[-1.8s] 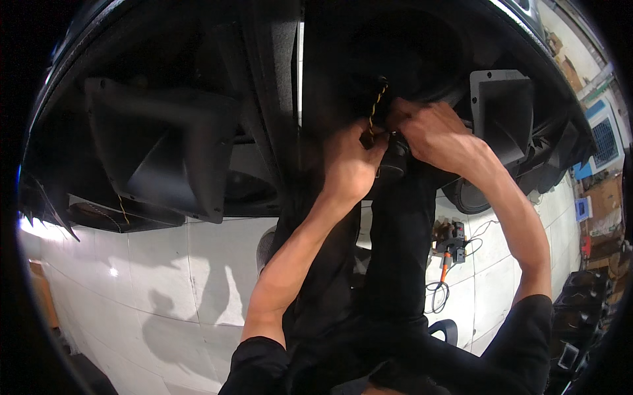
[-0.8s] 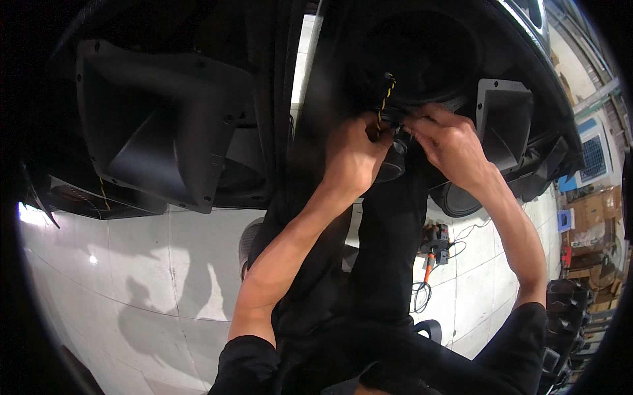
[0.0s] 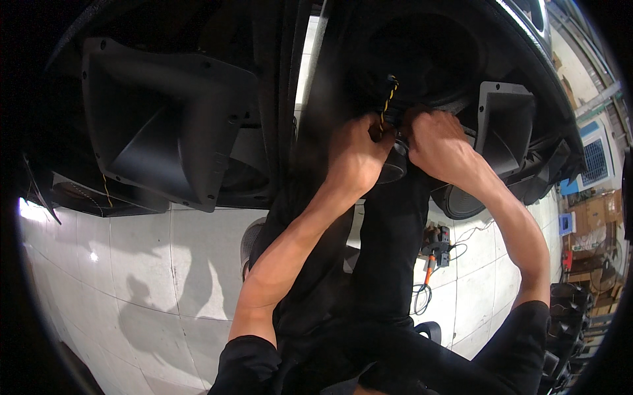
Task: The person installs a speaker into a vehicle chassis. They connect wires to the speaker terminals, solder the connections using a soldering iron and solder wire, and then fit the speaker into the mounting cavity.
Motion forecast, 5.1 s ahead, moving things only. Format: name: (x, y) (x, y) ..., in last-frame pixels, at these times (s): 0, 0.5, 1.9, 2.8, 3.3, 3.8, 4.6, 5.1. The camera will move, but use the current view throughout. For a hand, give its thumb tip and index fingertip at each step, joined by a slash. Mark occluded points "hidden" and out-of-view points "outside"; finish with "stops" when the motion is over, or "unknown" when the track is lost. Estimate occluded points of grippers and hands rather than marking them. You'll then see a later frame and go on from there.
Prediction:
yellow and black twisted wire: (386, 107) (387, 106) (385, 113) (396, 114) (400, 108) (409, 112) (403, 112) (400, 112)
left hand: (391, 132)/(383, 128) (392, 134)/(385, 130) (389, 148)/(382, 146) (379, 144)/(379, 135) (378, 144)/(385, 136) (368, 129)/(371, 121) stops
right hand: (419, 139)/(416, 133) (425, 124)/(419, 124) (410, 149)/(405, 135) (397, 153)/(401, 142) (398, 156)/(400, 139) (401, 142)/(406, 135) (396, 147)/(401, 136) (389, 142)/(392, 132)

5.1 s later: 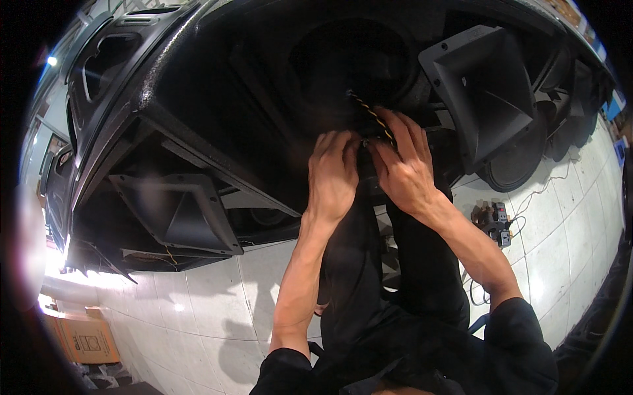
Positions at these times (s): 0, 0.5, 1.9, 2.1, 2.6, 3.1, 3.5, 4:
yellow and black twisted wire: (376, 117) (374, 116) (364, 116) stops
left hand: (349, 146)/(353, 137) (350, 146)/(353, 137) (341, 156)/(343, 145) (345, 147)/(353, 133) (347, 148)/(358, 139) (353, 137)/(356, 135) (347, 143)/(352, 139) (354, 137)/(356, 137)

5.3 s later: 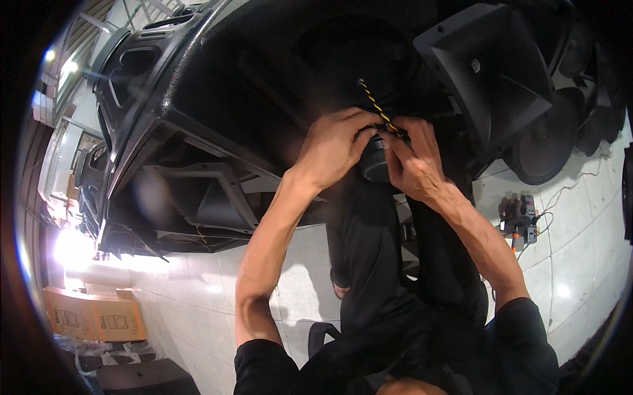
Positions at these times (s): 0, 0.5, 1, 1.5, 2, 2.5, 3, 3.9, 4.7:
left hand: (370, 129)/(371, 119) (369, 130)/(374, 124) (365, 127)/(369, 121) (367, 129)/(368, 122) (370, 133)/(369, 127) (374, 129)/(374, 123) (355, 151)/(349, 136) (351, 280)/(351, 278) (419, 273)/(419, 265)
right hand: (390, 146)/(387, 133) (391, 143)/(388, 136) (388, 144)/(388, 134) (389, 145)/(388, 133) (394, 149)/(383, 134) (394, 149)/(401, 128) (465, 186)/(470, 172) (492, 237)/(491, 238) (489, 263)/(492, 257)

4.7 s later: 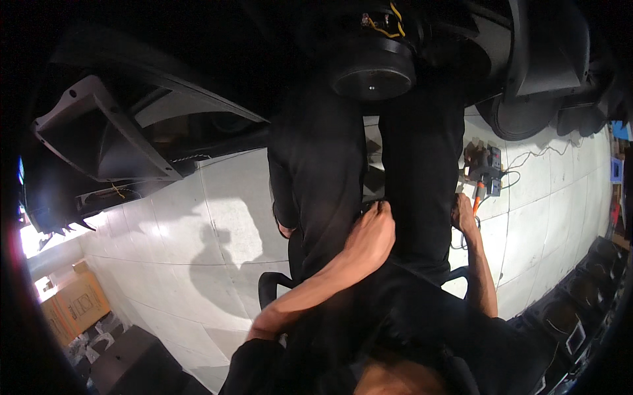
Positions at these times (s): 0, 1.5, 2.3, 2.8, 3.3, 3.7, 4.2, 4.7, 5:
blue spool of solder wire: hidden hidden (368, 234) (362, 228) (334, 217) (324, 206) (305, 163) (291, 116) (295, 102)
orange and grey soldering iron: (480, 191) (480, 191) (480, 191) (480, 191) (480, 191) (480, 191) (477, 189) (510, 224) (515, 220)
left hand: (385, 217)/(383, 206) (374, 192)/(359, 181) (378, 244)/(376, 222) (352, 240)/(352, 214) (325, 227)/(322, 197) (309, 214)/(316, 179) (292, 160)/(305, 135) (276, 107)/(291, 90) (281, 86)/(298, 77)
right hand: (450, 207)/(454, 202) (460, 190)/(453, 193) (461, 189)/(454, 189) (401, 215)/(390, 209) (393, 189)/(377, 189) (489, 181)/(490, 172) (471, 207)/(472, 194) (514, 249)/(520, 237) (533, 248)/(532, 225)

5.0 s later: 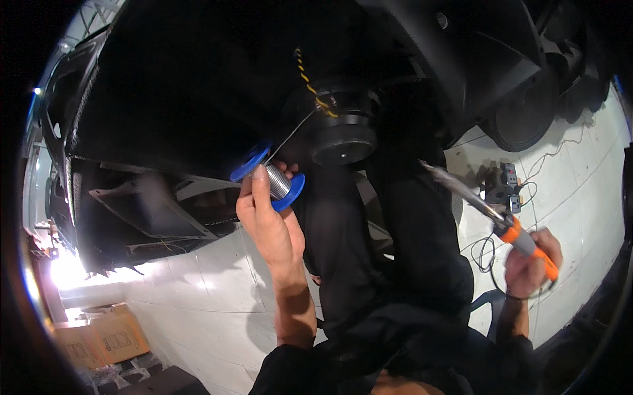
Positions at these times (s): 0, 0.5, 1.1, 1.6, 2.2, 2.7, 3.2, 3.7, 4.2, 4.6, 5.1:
blue spool of solder wire: (270, 179) (270, 171) (274, 167) (275, 167) (275, 163) (271, 167) (275, 163) stops
orange and grey soldering iron: (518, 237) (429, 155) (416, 148) (414, 149) stops
left hand: (255, 170)/(271, 158) (256, 163)/(270, 146) (261, 159)/(275, 142) (262, 157)/(276, 141) (262, 154)/(277, 138) (256, 160)/(273, 143) (263, 154)/(278, 139) (270, 156)/(281, 144) stops
right hand: (536, 263)/(534, 238) (449, 185)/(443, 159) (438, 175)/(431, 152) (436, 176)/(430, 153) (433, 180)/(429, 156) stops

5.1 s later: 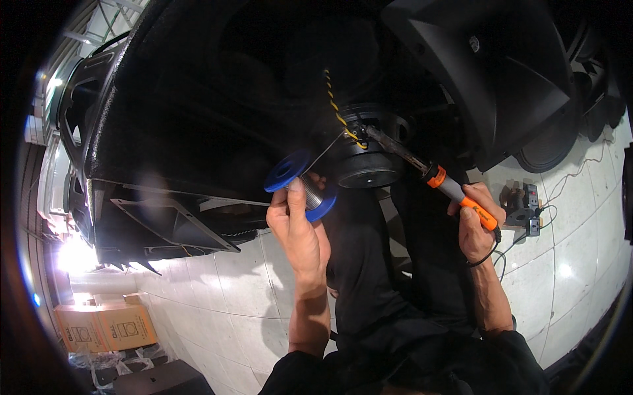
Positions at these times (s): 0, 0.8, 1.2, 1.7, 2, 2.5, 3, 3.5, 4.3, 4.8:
blue spool of solder wire: (308, 184) (304, 189) (305, 189) (305, 190) (304, 195) (301, 205) (306, 198) (319, 191) (327, 189) (325, 189)
orange and grey soldering iron: (444, 183) (446, 182) (445, 182) (447, 182) (458, 187) (519, 214) (525, 160) (498, 117) (481, 93) (481, 92)
right hand: (462, 211)/(459, 187) (463, 212)/(460, 186) (463, 211)/(461, 186) (463, 211)/(461, 187) (474, 218)/(473, 193) (527, 254)/(532, 211) (554, 210)/(548, 165) (545, 150)/(526, 112) (527, 103)/(502, 76) (522, 95)/(500, 73)

